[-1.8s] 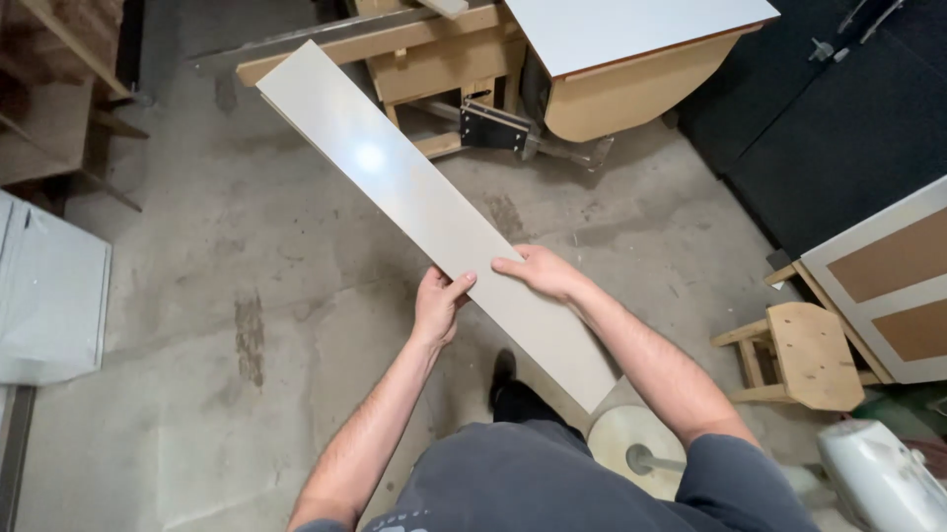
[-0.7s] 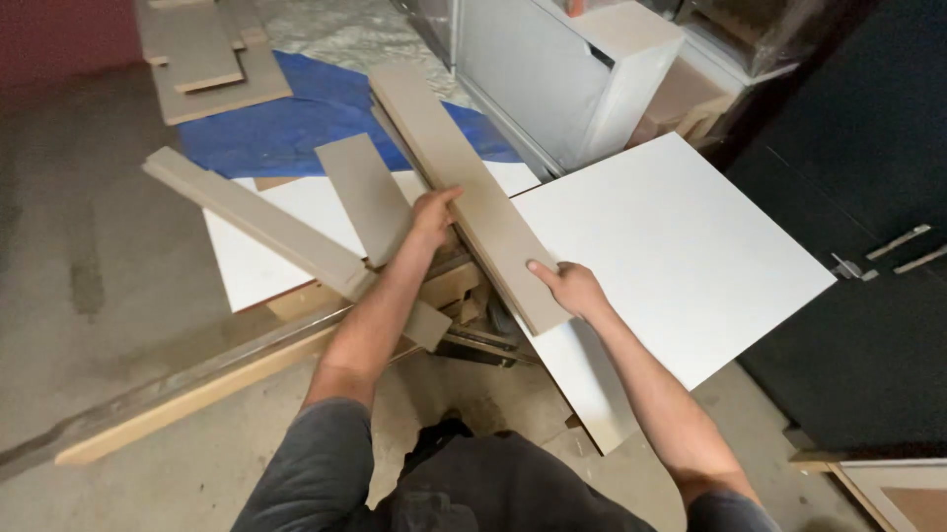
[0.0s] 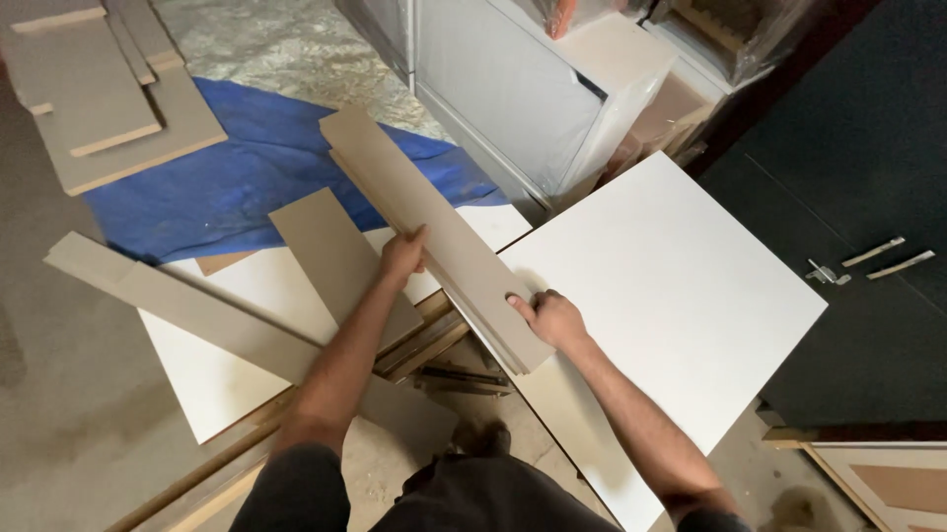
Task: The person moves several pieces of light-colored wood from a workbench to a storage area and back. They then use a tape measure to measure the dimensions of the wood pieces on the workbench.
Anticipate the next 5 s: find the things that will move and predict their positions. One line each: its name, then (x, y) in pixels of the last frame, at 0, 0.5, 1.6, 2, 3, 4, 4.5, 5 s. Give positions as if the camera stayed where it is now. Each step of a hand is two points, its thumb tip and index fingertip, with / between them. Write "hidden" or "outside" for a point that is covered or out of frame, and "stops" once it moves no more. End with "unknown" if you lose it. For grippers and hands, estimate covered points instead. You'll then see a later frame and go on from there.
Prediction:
stack of long beige boards: (434, 239) (411, 203) hidden hidden hidden hidden hidden hidden
left hand: (427, 226)/(423, 244) (433, 236)/(412, 238) outside outside outside outside outside outside
right hand: (510, 296)/(534, 317) (554, 351)/(578, 331) outside outside outside outside outside outside

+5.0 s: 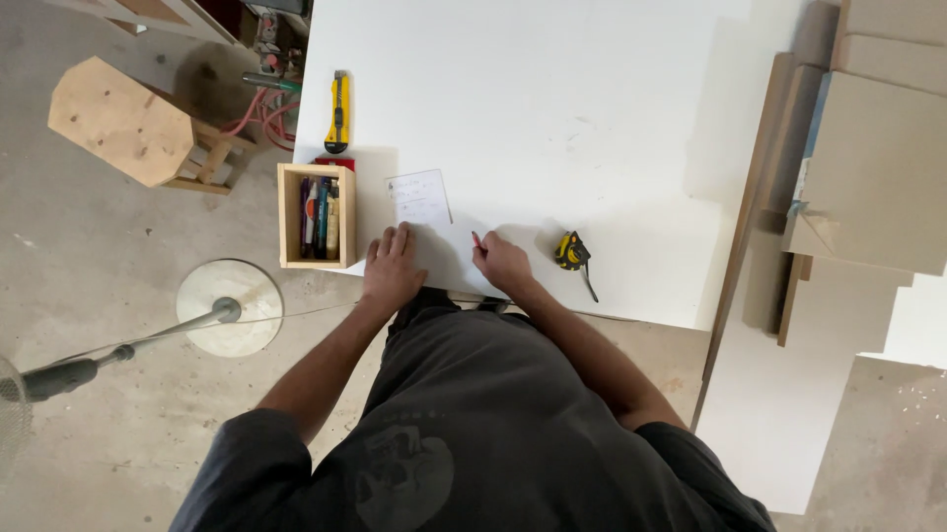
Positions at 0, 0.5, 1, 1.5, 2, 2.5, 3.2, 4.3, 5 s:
yellow and black tape measure: (571, 251) (547, 245) (501, 232) (502, 227) (566, 285) (495, 328) outside outside outside
left hand: (425, 275)/(411, 233) (446, 281)/(436, 248) (452, 258)/(464, 248) (483, 238)/(488, 216) (575, 314)/(569, 271) (487, 329)/(486, 306) outside outside outside
right hand: (473, 251)/(485, 251) (537, 269)/(555, 228) (493, 256)/(514, 217) (552, 350)/(576, 321) (585, 377)/(597, 355) (503, 319)/(493, 300) outside outside outside

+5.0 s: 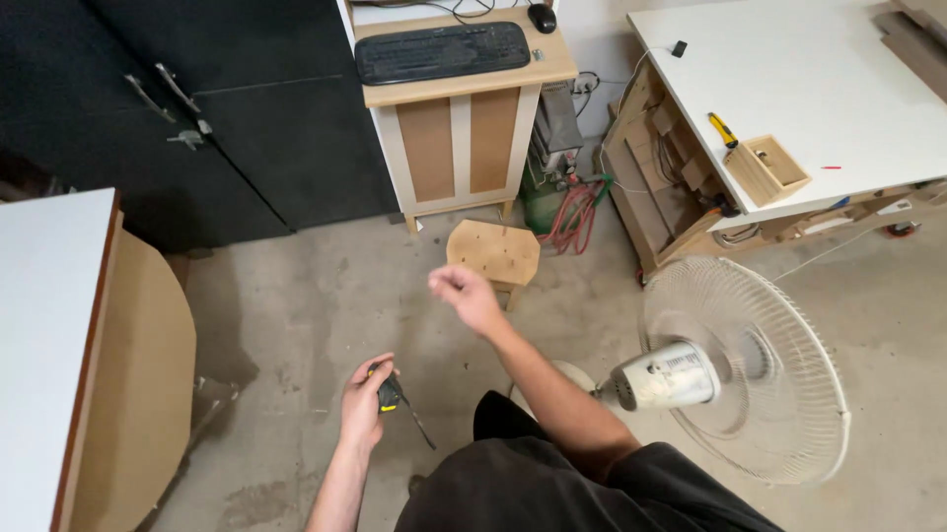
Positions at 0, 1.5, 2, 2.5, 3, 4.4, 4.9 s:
yellow and black tape measure: (388, 393) (364, 54) stops
left hand: (389, 363)/(390, 356) (379, 56)/(363, 43) (380, 58)/(364, 46) stops
right hand: (432, 283)/(430, 283) (533, 34)/(533, 13) stops

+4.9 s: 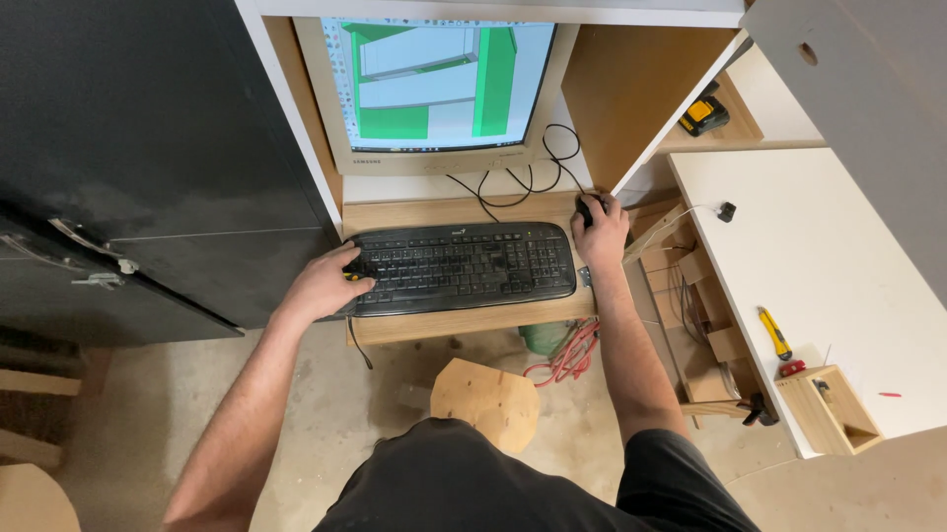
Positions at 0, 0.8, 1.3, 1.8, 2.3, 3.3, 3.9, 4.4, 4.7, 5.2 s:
yellow and black tape measure: (355, 269) (354, 269) (353, 268) (379, 426) outside outside outside outside outside outside
left hand: (375, 282)/(357, 248) (374, 282)/(355, 249) (375, 280)/(355, 247) (389, 388)/(403, 404) outside outside outside outside outside outside
right hand: (578, 215)/(584, 196) (579, 217)/(584, 195) (578, 217)/(584, 195) (596, 251)/(625, 229) outside outside outside outside outside outside

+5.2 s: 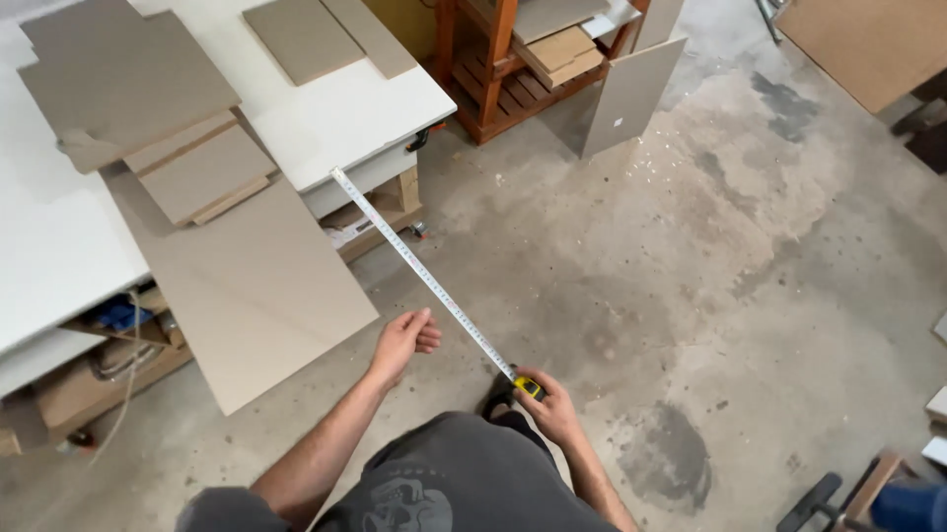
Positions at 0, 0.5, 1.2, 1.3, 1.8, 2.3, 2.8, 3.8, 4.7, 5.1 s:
yellow and black tape measure: (528, 387) (563, 209) (509, 85) (503, 76) (480, 35) (464, 30) (463, 36) (374, 35) (422, 79) (420, 69)
long narrow taupe board: (367, 30) (367, 30) (367, 30) (367, 30) outside outside outside outside stops
left hand: (427, 313)/(435, 325) (450, 239)/(452, 248) (417, 84)/(403, 75) (419, 73)/(396, 65) (410, 58)/(366, 50) (381, 39)/(383, 73) (383, 59)/(371, 75) (404, 96)/(390, 82) (398, 89)/(388, 83) (351, 48)/(344, 36)
right hand: (515, 390)/(515, 375) (555, 213)/(549, 206) (501, 83)/(499, 82) (495, 74)/(493, 74) (473, 33)/(470, 35) (458, 27)/(454, 29) (457, 32)/(454, 37) (364, 21)/(366, 30) (414, 70)/(418, 79) (412, 65)/(416, 73)

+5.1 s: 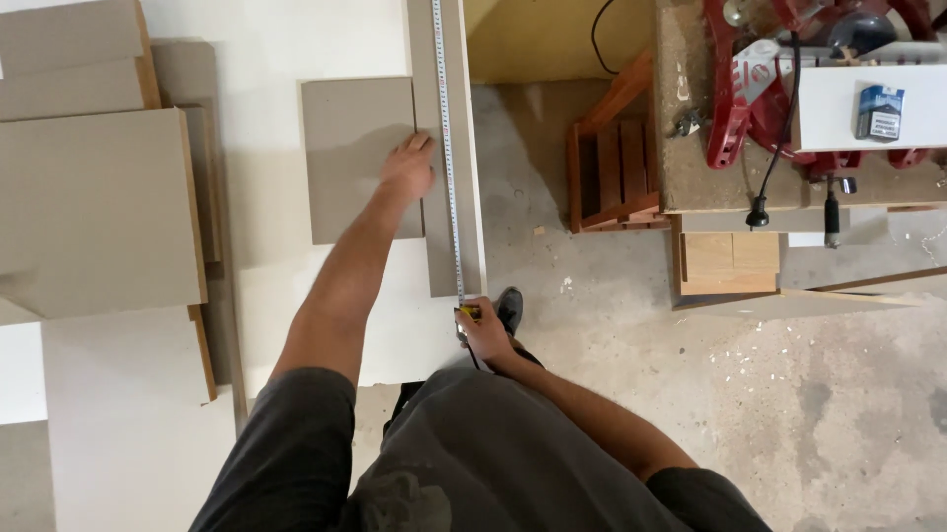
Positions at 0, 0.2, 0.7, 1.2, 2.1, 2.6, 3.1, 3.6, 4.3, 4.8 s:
yellow and black tape measure: (468, 316) (465, 318) (463, 319) (460, 317) (465, 319) (463, 317) (440, 355) (409, 348) (400, 353) (401, 344)
left hand: (430, 171)/(433, 143) (440, 159)/(435, 121) (430, 157)/(433, 114) (425, 156)/(431, 108) (443, 300)/(442, 272) (456, 287)/(443, 266) (421, 283)/(425, 284) (404, 274)/(407, 282) (394, 282)/(397, 285) (386, 271)/(393, 272)
right hand: (458, 313)/(464, 308) (454, 312)/(461, 308) (452, 316)/(460, 310) (451, 315)/(459, 311) (455, 315)/(463, 307) (455, 314)/(460, 306) (428, 357)/(438, 338) (392, 345)/(403, 335) (382, 352)/(397, 340) (390, 343)/(401, 328)

